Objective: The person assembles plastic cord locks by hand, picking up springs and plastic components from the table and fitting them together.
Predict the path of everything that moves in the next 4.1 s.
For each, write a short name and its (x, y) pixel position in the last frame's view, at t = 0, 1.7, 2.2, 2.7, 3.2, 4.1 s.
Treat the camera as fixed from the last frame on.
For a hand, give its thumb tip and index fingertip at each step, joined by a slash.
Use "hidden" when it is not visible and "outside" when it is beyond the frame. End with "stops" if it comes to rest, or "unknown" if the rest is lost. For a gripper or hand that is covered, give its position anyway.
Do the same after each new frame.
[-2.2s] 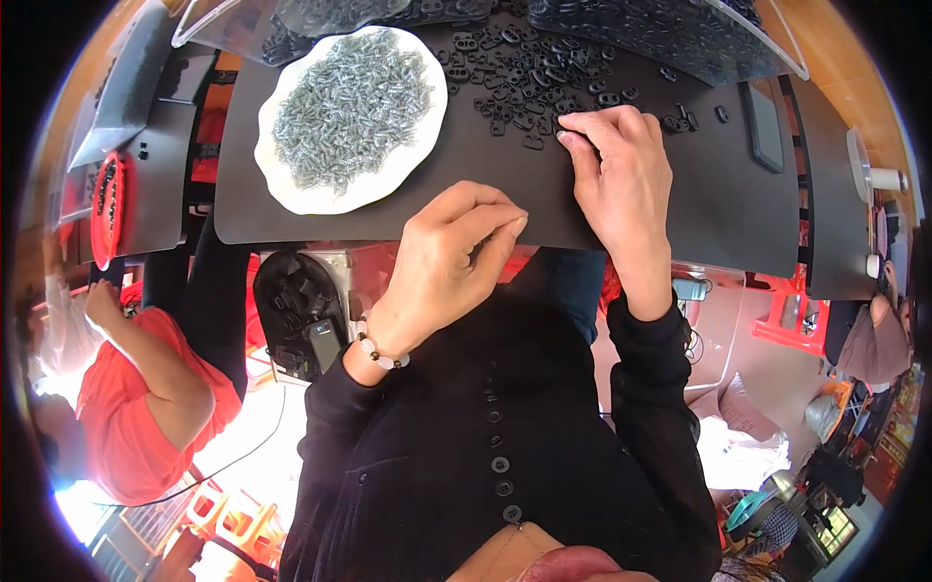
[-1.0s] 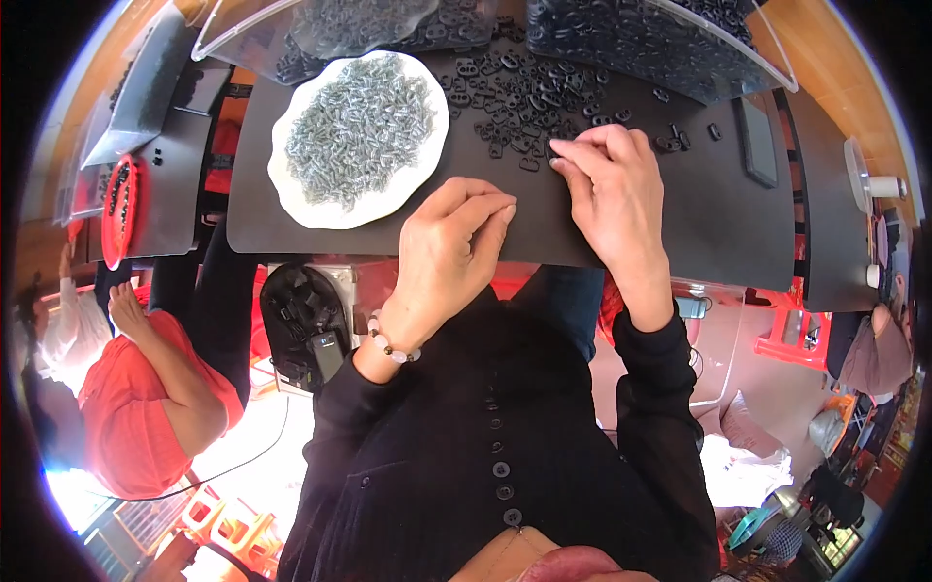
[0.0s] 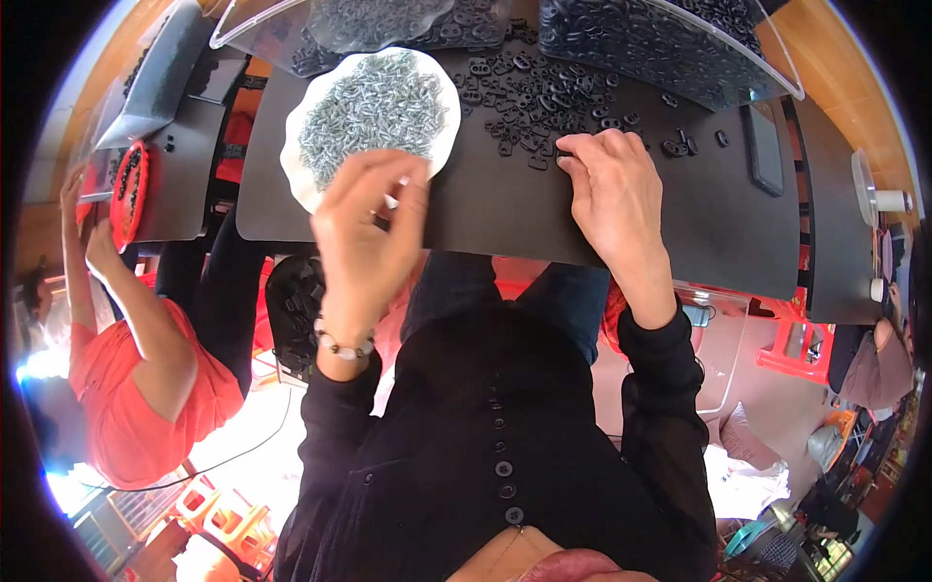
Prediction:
black plastic cord lock piece: hidden (571, 188) (568, 190) (568, 187) (565, 186) (515, 233)
left hand: (421, 174)/(422, 165) (397, 141)/(394, 138) (415, 142)/(403, 139) (401, 136)/(397, 133) (378, 119)/(385, 107) (501, 224)/(514, 178)
right hand: (573, 159)/(568, 146) (572, 195)/(575, 181) (569, 196)/(571, 185) (569, 195)/(572, 184) (564, 192)/(566, 181) (527, 238)/(525, 226)

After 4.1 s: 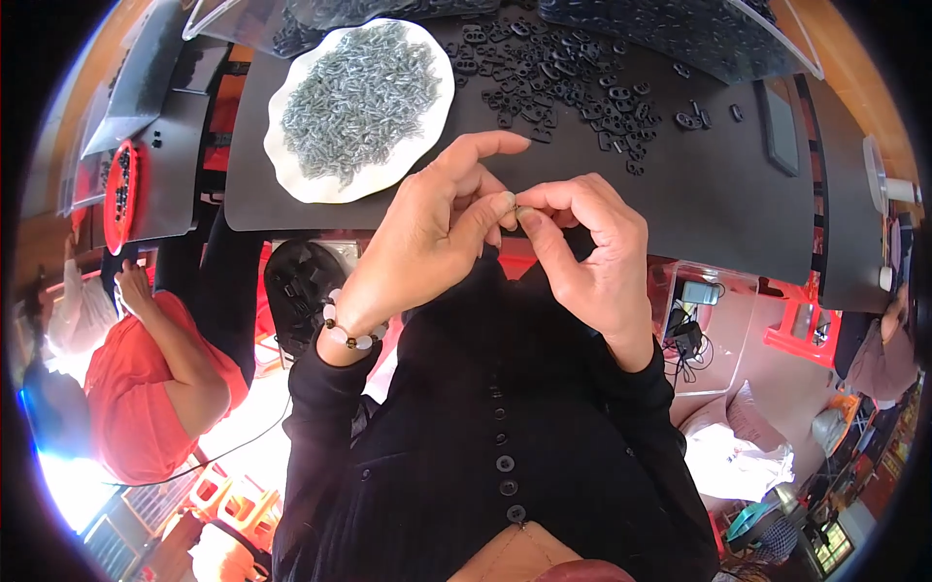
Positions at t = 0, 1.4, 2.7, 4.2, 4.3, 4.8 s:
black plastic cord lock piece: (518, 211) (571, 214) (559, 224) (548, 234) stops
small metal spring: (514, 201) (563, 208) (555, 215) hidden hidden (552, 222)
left hand: (503, 201)/(517, 151) (552, 208)/(555, 205) (549, 211)/(546, 212) (538, 220)/(543, 231) (540, 219)/(547, 231) (508, 210)/(538, 223)
right hand: (532, 216)/(529, 203) (582, 214)/(581, 192) (571, 227)/(577, 219) (562, 240)/(566, 232) (561, 241)/(565, 233) (571, 236)/(575, 231)

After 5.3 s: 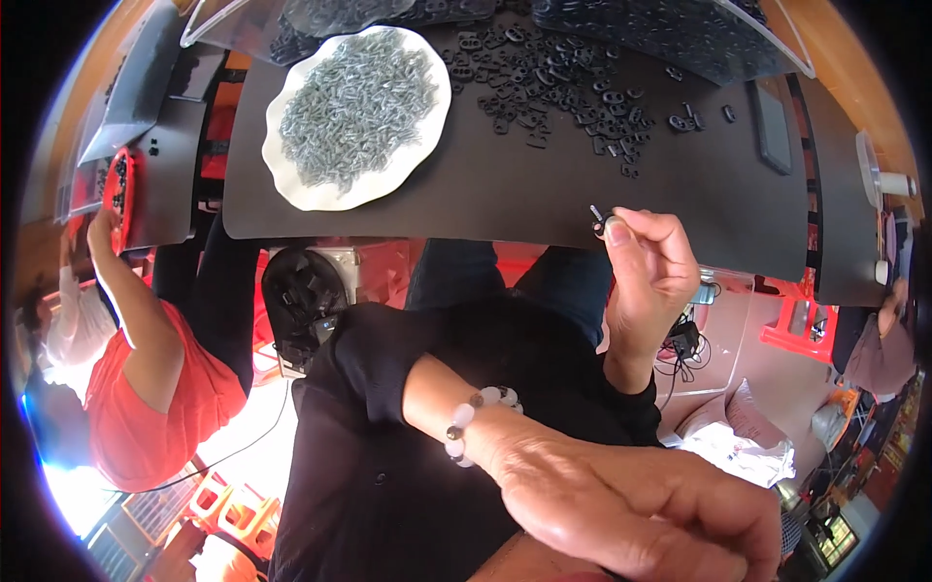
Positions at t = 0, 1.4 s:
black plastic cord lock piece: (600, 228) (660, 218)
small metal spring: (596, 212) (662, 204)
left hand: (760, 564)/outside (542, 98)/(561, 86)
right hand: (610, 228)/(618, 217) (672, 220)/(678, 210)

